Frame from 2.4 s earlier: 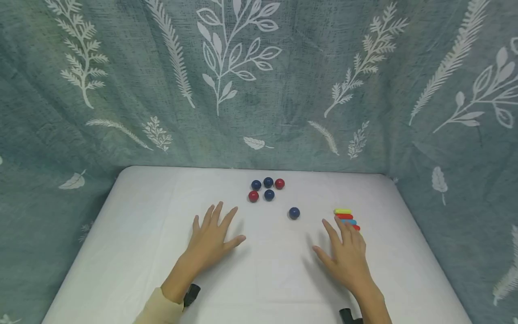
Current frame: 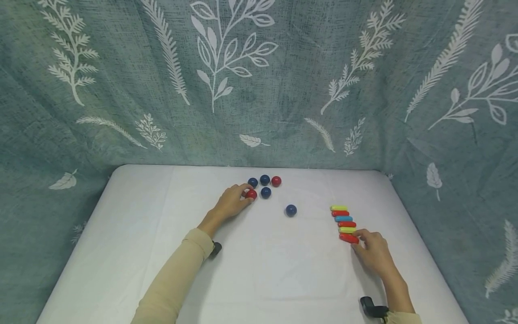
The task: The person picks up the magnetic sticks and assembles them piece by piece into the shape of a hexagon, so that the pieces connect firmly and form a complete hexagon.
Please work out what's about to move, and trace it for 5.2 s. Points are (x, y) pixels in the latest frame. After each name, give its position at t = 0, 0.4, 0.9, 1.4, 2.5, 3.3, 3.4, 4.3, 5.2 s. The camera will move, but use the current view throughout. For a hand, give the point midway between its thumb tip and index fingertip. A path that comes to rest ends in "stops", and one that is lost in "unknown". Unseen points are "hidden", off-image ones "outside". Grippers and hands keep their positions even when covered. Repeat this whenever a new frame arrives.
red magnetic ball: (252, 194) (251, 196) (239, 205) (228, 218) (226, 234) stops
red magnetic stick: (349, 238) (348, 238) (324, 230) (296, 228) (248, 234) (241, 234) stops
left hand: (259, 192) (259, 194) (247, 203) (236, 215) (234, 231) (235, 231) (235, 231) (246, 231) (245, 231)
right hand: (356, 238) (355, 238) (332, 230) (304, 228) (259, 232) (251, 231) (251, 231) (251, 230) (294, 206)

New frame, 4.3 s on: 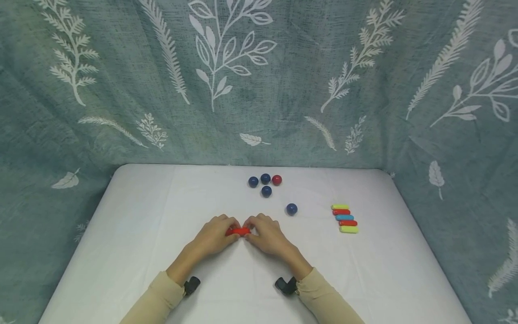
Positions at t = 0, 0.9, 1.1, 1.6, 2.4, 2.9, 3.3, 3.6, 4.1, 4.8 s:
blue magnetic ball: (291, 209) (291, 209) (291, 209) (292, 209) (282, 215) (264, 225) (257, 231) (255, 232) stops
right hand: (251, 229) (294, 204) (298, 203) (299, 206) (288, 212) (271, 223) (264, 228) (262, 230) (259, 231) (285, 227)

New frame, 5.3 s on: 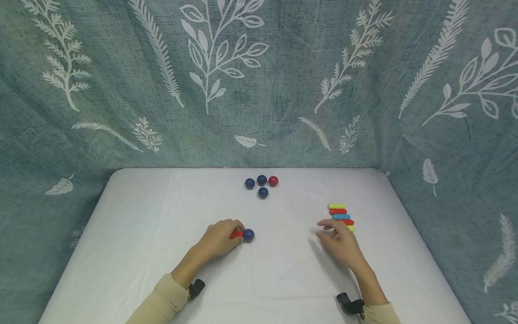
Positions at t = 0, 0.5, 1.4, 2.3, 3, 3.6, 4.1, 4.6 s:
blue magnetic ball: (248, 235) (248, 235) hidden (248, 236) (246, 236) (246, 236) (238, 236) (237, 235)
yellow magnetic stick: (351, 229) (345, 229) (347, 231) (296, 229) (266, 235) (260, 234) (253, 235) (250, 235)
right hand: (322, 227) (350, 226) (353, 230) (303, 227) (274, 232) (269, 232) (261, 232) (258, 233)

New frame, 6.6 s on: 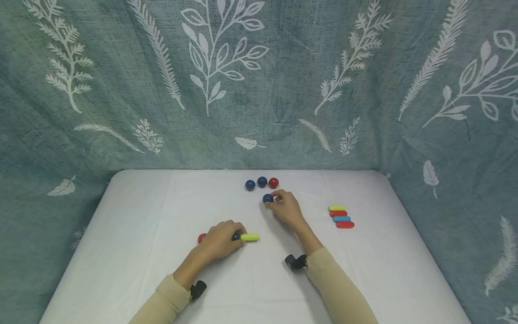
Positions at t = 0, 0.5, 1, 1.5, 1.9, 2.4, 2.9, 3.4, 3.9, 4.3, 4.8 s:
blue magnetic ball: (268, 199) (272, 216) (271, 233) (269, 235) (264, 236) (258, 237) stops
right hand: (274, 198) (278, 214) (276, 231) (275, 233) (270, 234) (264, 235) (263, 236) (288, 230) (327, 221) (348, 219) (350, 224)

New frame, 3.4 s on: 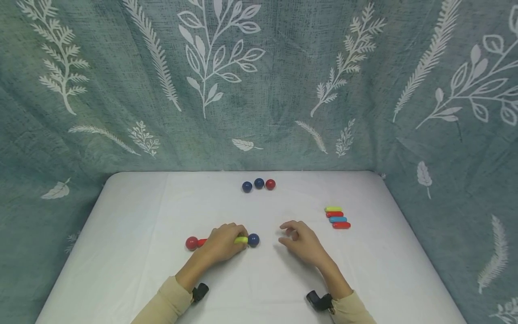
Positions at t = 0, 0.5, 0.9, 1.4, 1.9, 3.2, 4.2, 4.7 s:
red magnetic ball: (192, 243) (192, 243) (192, 243) (192, 243) (192, 243) (192, 243) (192, 243) (177, 245)
blue magnetic ball: (253, 239) (253, 240) (253, 240) (253, 239) (253, 240) (253, 240) (253, 239) (242, 238)
red magnetic stick: (342, 225) (341, 225) (340, 226) (343, 226) (341, 227) (293, 230) (268, 239) (255, 238)
right hand: (285, 231) (324, 222) (344, 220) (347, 225) (346, 226) (299, 229) (275, 236) (263, 235)

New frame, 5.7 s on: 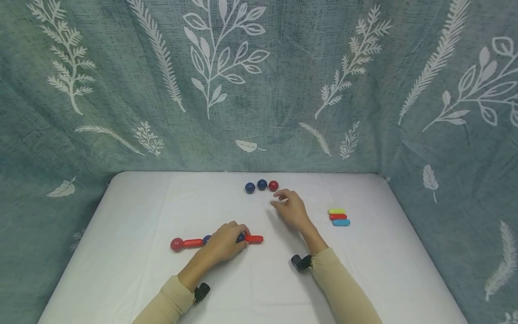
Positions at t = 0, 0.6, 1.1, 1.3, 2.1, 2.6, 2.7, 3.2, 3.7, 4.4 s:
red magnetic ball: (274, 185) (273, 186) (274, 186) (275, 188) (278, 221) (274, 236) (274, 237) (270, 239) (266, 240) (263, 240)
right hand: (278, 198) (281, 183) (279, 184) (281, 187) (283, 219) (278, 234) (278, 235) (275, 237) (271, 238) (285, 232)

